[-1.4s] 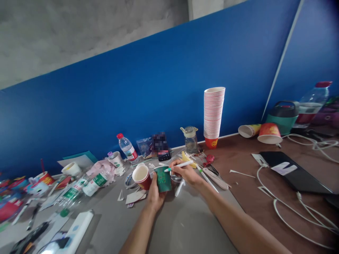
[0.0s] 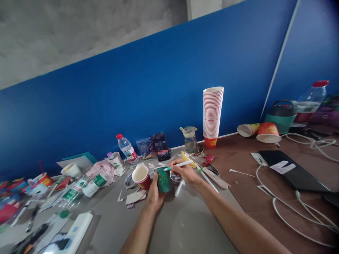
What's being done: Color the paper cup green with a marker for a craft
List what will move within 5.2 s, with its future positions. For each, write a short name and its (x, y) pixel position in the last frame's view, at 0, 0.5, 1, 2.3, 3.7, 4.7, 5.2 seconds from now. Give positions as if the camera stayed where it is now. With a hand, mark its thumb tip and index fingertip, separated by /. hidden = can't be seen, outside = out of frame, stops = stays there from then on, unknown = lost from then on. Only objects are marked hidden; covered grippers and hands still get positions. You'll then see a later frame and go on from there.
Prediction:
green-colored paper cup: (164, 180) (163, 179) (164, 179) (165, 178) (137, 176) hidden hidden
white marker with green tip: (179, 165) (178, 166) (179, 166) (180, 170) (147, 183) (193, 197) (190, 193)
right hand: (171, 167)/(171, 168) (170, 167)/(171, 168) (171, 167)/(171, 168) (169, 167)/(166, 160) (143, 181)/(135, 179) (193, 193)/(183, 186) (191, 188)/(182, 179)

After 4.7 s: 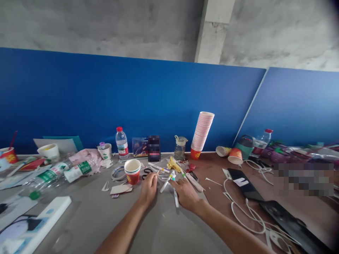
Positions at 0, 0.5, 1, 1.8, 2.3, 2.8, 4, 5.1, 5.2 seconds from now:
white marker with green tip: (176, 194) (174, 191) (156, 174) (150, 174) (150, 174) (155, 174) (157, 173) stops
left hand: (158, 175)/(161, 177) (161, 178)/(164, 177) (157, 175)/(157, 170) (152, 172)/(151, 169) (152, 171)/(151, 170) (156, 173)/(155, 173) (158, 175)/(157, 173) stops
right hand: (177, 191)/(170, 184) (176, 187)/(169, 178) (172, 173)/(168, 161) (165, 175)/(165, 177) (171, 169)/(168, 169) (170, 172)/(168, 171) (173, 165)/(171, 162) (185, 184)/(180, 185) (185, 184)/(179, 183)

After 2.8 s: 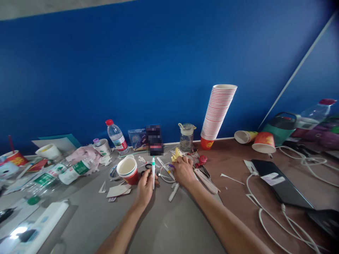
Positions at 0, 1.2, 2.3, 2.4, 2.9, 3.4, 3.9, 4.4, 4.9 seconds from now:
white marker with green tip: (154, 174) (157, 172) (157, 170) (158, 171) (158, 171) stops
right hand: (173, 168)/(172, 167) (176, 161)/(173, 157) (191, 184)/(185, 184) (192, 183)/(185, 182) (191, 179)/(182, 177) (185, 166)/(182, 166) (169, 158)/(171, 156) (170, 157)/(172, 155) (167, 159)/(168, 155)

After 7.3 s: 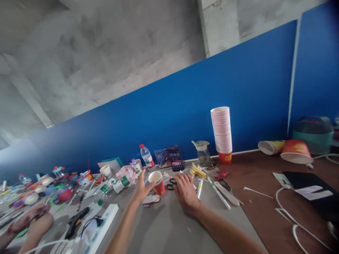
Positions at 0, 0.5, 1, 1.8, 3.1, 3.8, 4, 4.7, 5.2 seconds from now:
green-colored paper cup: hidden (159, 175) (151, 180) (159, 181) (161, 194) (158, 191) (158, 189) (157, 186) (157, 186)
short stack of red paper cups: (157, 183) (165, 185) (166, 186) (172, 184) (169, 191) (166, 192) (166, 192) (172, 194) (172, 194)
white oval paper cutout: hidden hidden hidden hidden hidden (150, 194) (146, 184) (165, 179) (152, 181)
white and purple paper cutout: hidden hidden hidden hidden hidden (151, 193) (147, 184) (169, 177) (182, 174)
left hand: (154, 179)/(147, 168) (158, 178)/(157, 172) (148, 178)/(152, 175) (159, 182)/(157, 178) (150, 191)/(152, 188) (144, 199)/(144, 200) (147, 191)/(146, 192) (167, 185)/(168, 189) (158, 184)/(158, 183)
right hand: (176, 185)/(172, 177) (170, 191)/(170, 175) (172, 196)/(170, 178) (179, 191)/(175, 176) (174, 194)/(170, 182) (170, 197)/(168, 185) (168, 193)/(168, 185) (169, 180)/(169, 183) (186, 171)/(182, 171)

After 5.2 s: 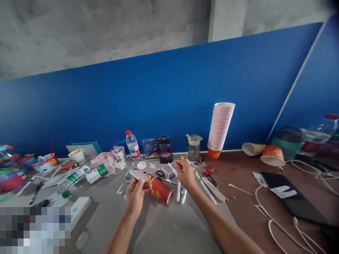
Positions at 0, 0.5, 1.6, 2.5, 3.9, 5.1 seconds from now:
white marker with yellow tip: (184, 196) (184, 196) (184, 196) hidden (186, 198) (183, 205)
white oval paper cutout: (139, 175) (139, 177) (164, 188) (182, 205) (187, 216) (187, 211)
left hand: (146, 179)/(145, 178) (145, 180)/(144, 180) (163, 193)/(165, 198) (176, 210)/(182, 211) (187, 214)/(184, 223) (189, 213)/(188, 220)
right hand: (176, 165)/(172, 165) (183, 164)/(180, 160) (194, 188)/(186, 183) (194, 196)/(186, 196) (189, 190)/(184, 197) (186, 194)/(184, 206)

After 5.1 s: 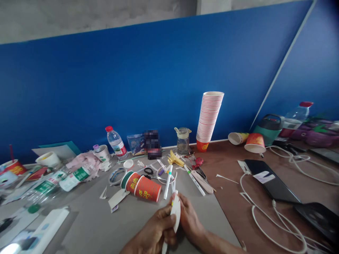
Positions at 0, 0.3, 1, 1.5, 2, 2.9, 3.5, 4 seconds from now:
white marker with yellow tip: (172, 206) (169, 224) (174, 203) (184, 218) (168, 218) (170, 218) (169, 230) (193, 184)
white cap of yellow marker: (176, 193) (176, 192) (175, 194) (199, 176) (186, 181) hidden hidden hidden
white oval paper cutout: (176, 213) (175, 210) (175, 213) (187, 227) (173, 219) (173, 221) (171, 216) (165, 198)
left hand: (178, 216)/(178, 222) (175, 215)/(176, 219) (175, 213)/(181, 215) (181, 232)/(181, 233) (173, 221)/(174, 229) (173, 222)/(177, 229) (172, 220)/(175, 226) (167, 203)/(170, 204)
right hand: (175, 195)/(173, 205) (175, 192)/(173, 204) (171, 194)/(173, 203) (192, 175)/(190, 188) (186, 175)/(179, 183) (182, 186)/(176, 180) unknown

